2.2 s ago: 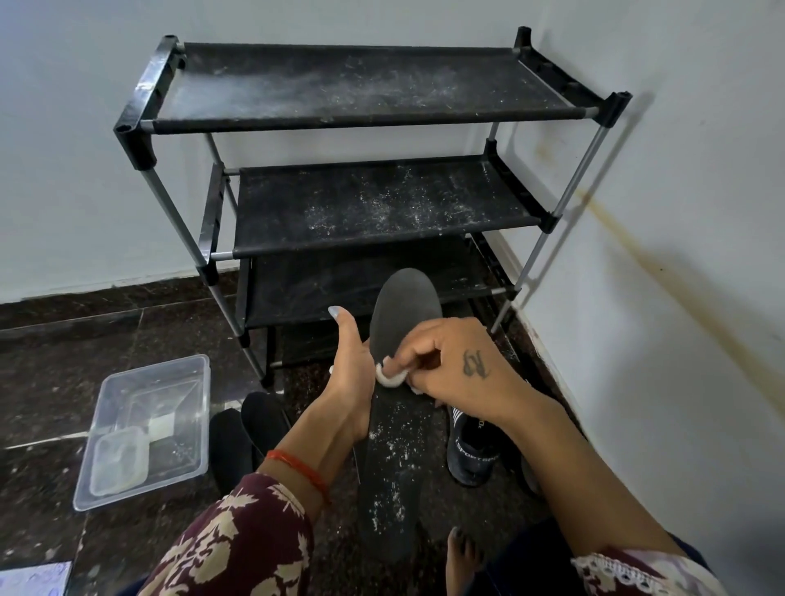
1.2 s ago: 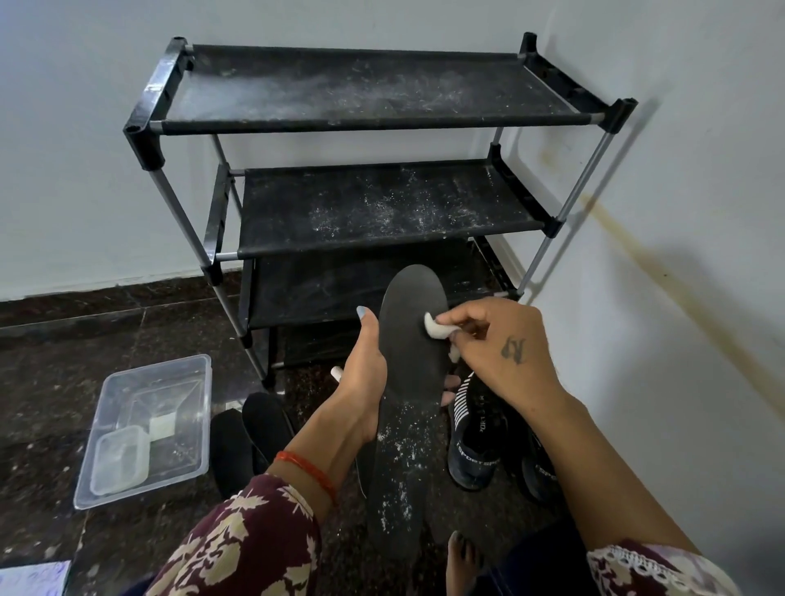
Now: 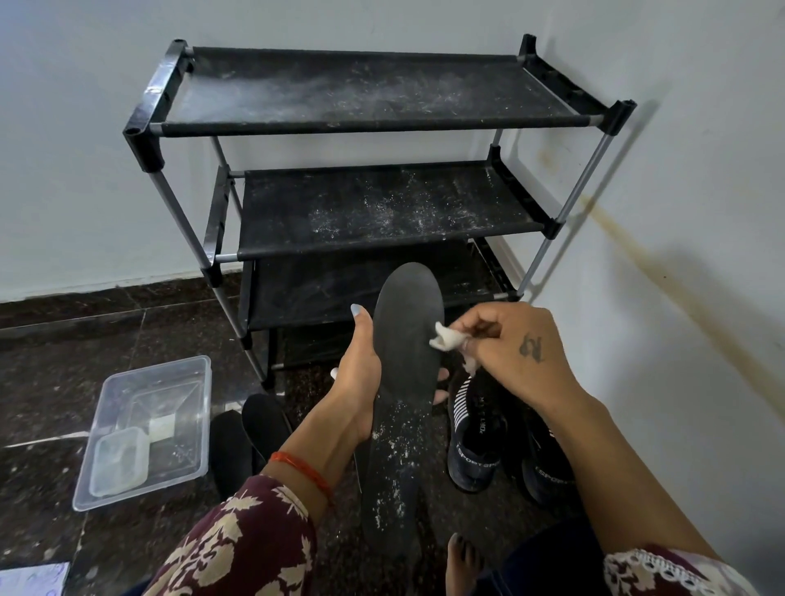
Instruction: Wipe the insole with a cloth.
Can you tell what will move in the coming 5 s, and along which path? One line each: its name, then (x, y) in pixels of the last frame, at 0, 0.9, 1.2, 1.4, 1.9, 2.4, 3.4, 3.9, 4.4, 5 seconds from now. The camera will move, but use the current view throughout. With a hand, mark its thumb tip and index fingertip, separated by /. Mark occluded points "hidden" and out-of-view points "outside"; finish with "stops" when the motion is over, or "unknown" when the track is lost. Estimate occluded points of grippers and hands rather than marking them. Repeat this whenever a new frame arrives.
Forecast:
black shoe insole: (401, 406) (405, 411) (402, 406) (403, 402) (428, 370) (418, 367) (421, 373) (418, 366) stops
small white cloth: (448, 339) (431, 351) (432, 390) (442, 346) (453, 326) (423, 379) (415, 361) (432, 394) (407, 427) (410, 388)
left hand: (361, 306)/(420, 331) (369, 308)/(417, 333) (364, 307)/(416, 336) (363, 302)/(425, 326) (401, 316)/(462, 345) (388, 319)/(447, 342) (390, 321)/(458, 348) (382, 317)/(447, 344) (383, 320)/(447, 345) (380, 315)/(441, 342)
right hand: (461, 345)/(444, 335) (447, 348)/(428, 342) (446, 391)/(425, 388) (445, 348)/(438, 342) (458, 328)/(451, 320) (443, 367)/(420, 368) (425, 366)/(411, 357) (446, 392)/(427, 386) (418, 432)/(402, 422) (421, 394)/(409, 386)

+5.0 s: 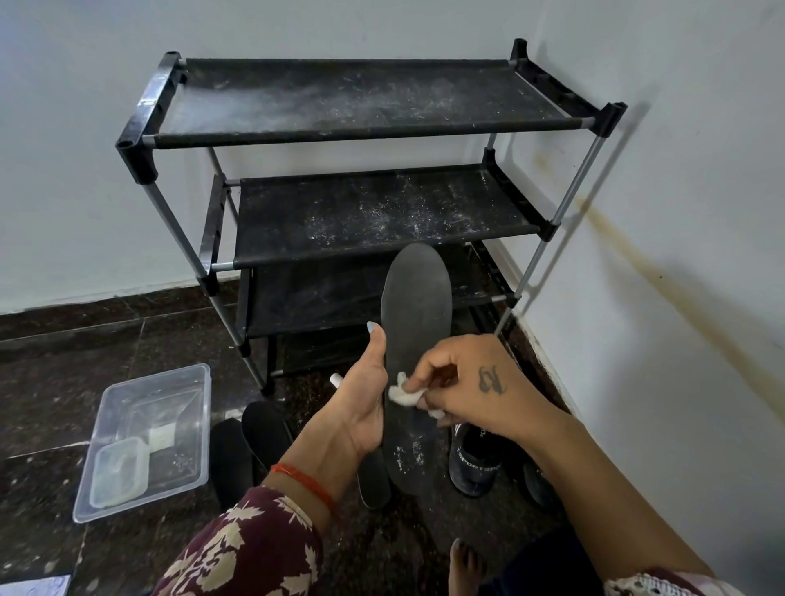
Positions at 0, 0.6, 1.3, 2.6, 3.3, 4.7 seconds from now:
black shoe insole: (412, 366) (415, 366) (422, 341) (415, 341) (416, 342) (413, 333)
small white cloth: (406, 394) (431, 363) (412, 419) (396, 424) (396, 415) (414, 379)
left hand: (376, 322)/(437, 347) (379, 318)/(448, 338) (389, 326)/(450, 348) (390, 324)/(447, 343) (391, 327)/(442, 341) (389, 319)/(440, 331)
right hand: (417, 400)/(404, 393) (436, 372)/(435, 362) (424, 420)/(411, 411) (407, 426)/(388, 413) (403, 427)/(393, 408) (419, 384)/(427, 353)

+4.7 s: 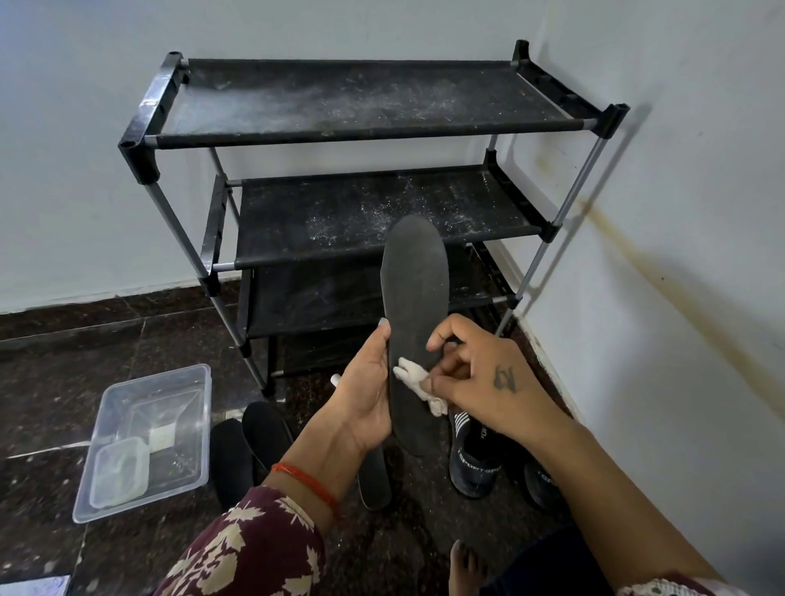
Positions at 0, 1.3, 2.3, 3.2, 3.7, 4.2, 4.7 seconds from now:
black shoe insole: (415, 334) (415, 341) (415, 341) (408, 356) (420, 373) (418, 362) (411, 373)
small white cloth: (416, 380) (409, 426) (426, 361) (397, 415) (413, 356) (438, 355) (402, 421)
left hand: (391, 320)/(442, 332) (394, 325)/(449, 345) (398, 322)/(446, 333) (380, 310)/(444, 330) (387, 319)/(446, 331) (387, 315)/(443, 324) (376, 312)/(443, 331)
right hand: (420, 386)/(428, 354) (433, 416)/(407, 431) (432, 366)/(422, 359) (407, 408)/(388, 404) (416, 370)/(407, 350) (458, 357)/(435, 353) (418, 413)/(399, 421)

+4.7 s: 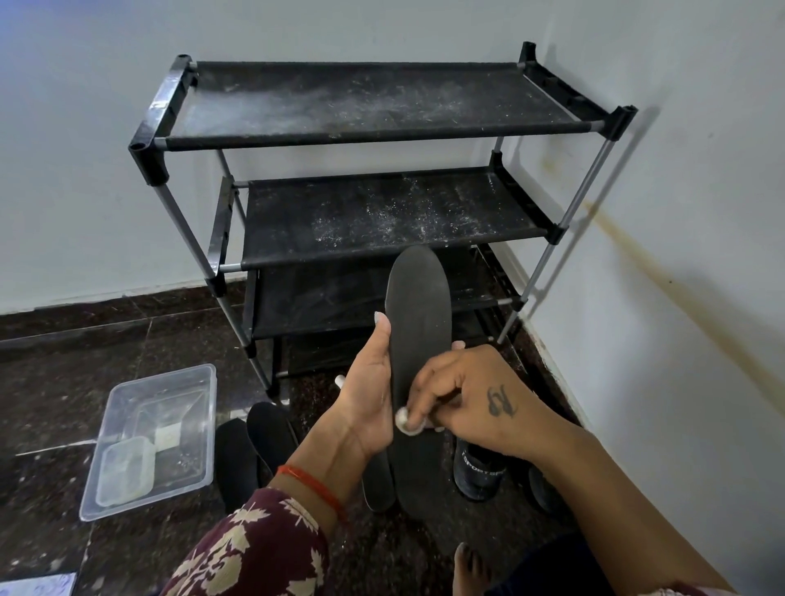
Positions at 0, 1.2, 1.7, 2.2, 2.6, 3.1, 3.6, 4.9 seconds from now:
black shoe insole: (417, 375) (426, 407) (428, 404) (427, 414) (440, 420) (434, 424) (434, 432) (434, 437)
small white cloth: (408, 423) (421, 353) (444, 350) (423, 396) (436, 329) (450, 350) (411, 368) (431, 306)
left hand: (383, 313)/(450, 333) (406, 322)/(461, 343) (391, 315)/(456, 333) (395, 318)/(453, 335) (421, 327)/(474, 344) (399, 317)/(463, 333) (399, 322)/(461, 338) (423, 328)/(483, 355)
right hand: (424, 415)/(406, 423) (421, 373)/(413, 348) (453, 356)/(439, 350) (441, 386)/(424, 394) (438, 345)/(429, 321) (465, 350)/(445, 347) (427, 365)/(412, 365) (453, 312)/(433, 294)

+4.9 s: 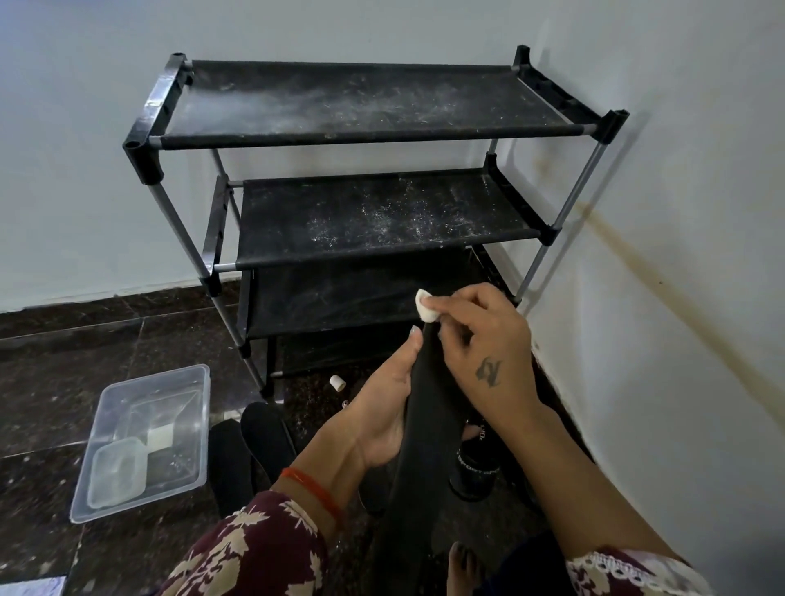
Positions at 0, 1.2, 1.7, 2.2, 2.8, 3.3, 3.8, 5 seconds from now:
black shoe insole: (429, 436) (428, 437) (412, 430) (412, 434) (412, 432) (413, 432) (409, 428) (406, 425)
small white cloth: (427, 306) (458, 312) (431, 358) (402, 361) (402, 352) (435, 336) (457, 361) (418, 342)
left hand: (418, 328)/(478, 355) (404, 326)/(469, 351) (383, 324)/(456, 349) (381, 322)/(457, 358) (373, 317)/(449, 363) (380, 315)/(459, 346) (376, 310)/(449, 344) (377, 312)/(455, 337)
right hand: (448, 312)/(429, 294) (462, 318)/(457, 302) (436, 352)/(429, 354) (421, 356)/(401, 358) (424, 353)/(402, 345) (456, 338)/(433, 332) (466, 366)/(453, 369) (436, 336)/(421, 330)

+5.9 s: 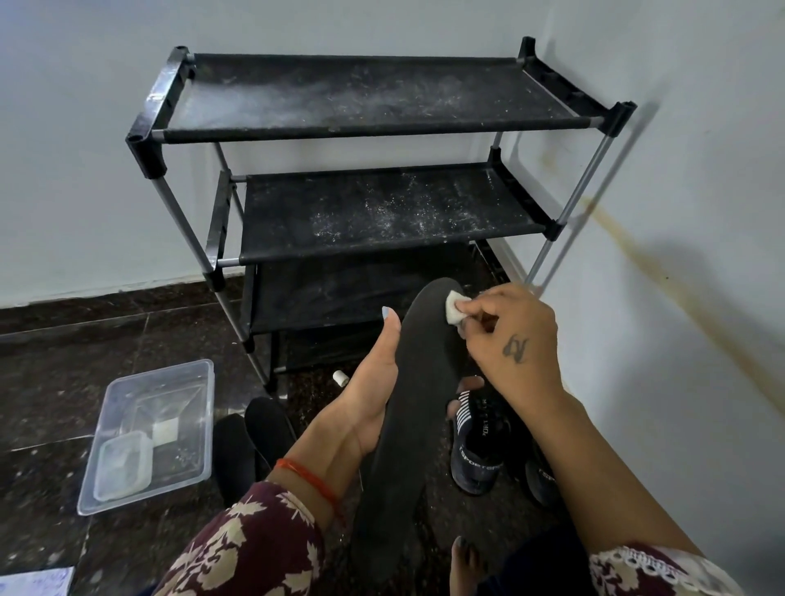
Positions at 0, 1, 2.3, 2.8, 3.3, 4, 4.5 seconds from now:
black shoe insole: (411, 424) (406, 420) (399, 418) (399, 417) (400, 413) (392, 405) (394, 404)
small white cloth: (456, 308) (427, 324) (406, 384) (400, 355) (420, 359) (413, 378) (381, 395)
left hand: (394, 307)/(464, 334) (390, 305)/(461, 334) (371, 304)/(433, 337) (371, 306)/(447, 337) (361, 307)/(437, 333) (345, 303)/(421, 316) (340, 303)/(419, 312)
right hand: (466, 318)/(460, 305) (425, 329)/(427, 318) (400, 388)/(398, 379) (400, 368)/(396, 349) (423, 369)/(418, 355) (410, 387)/(411, 380) (385, 400)/(382, 391)

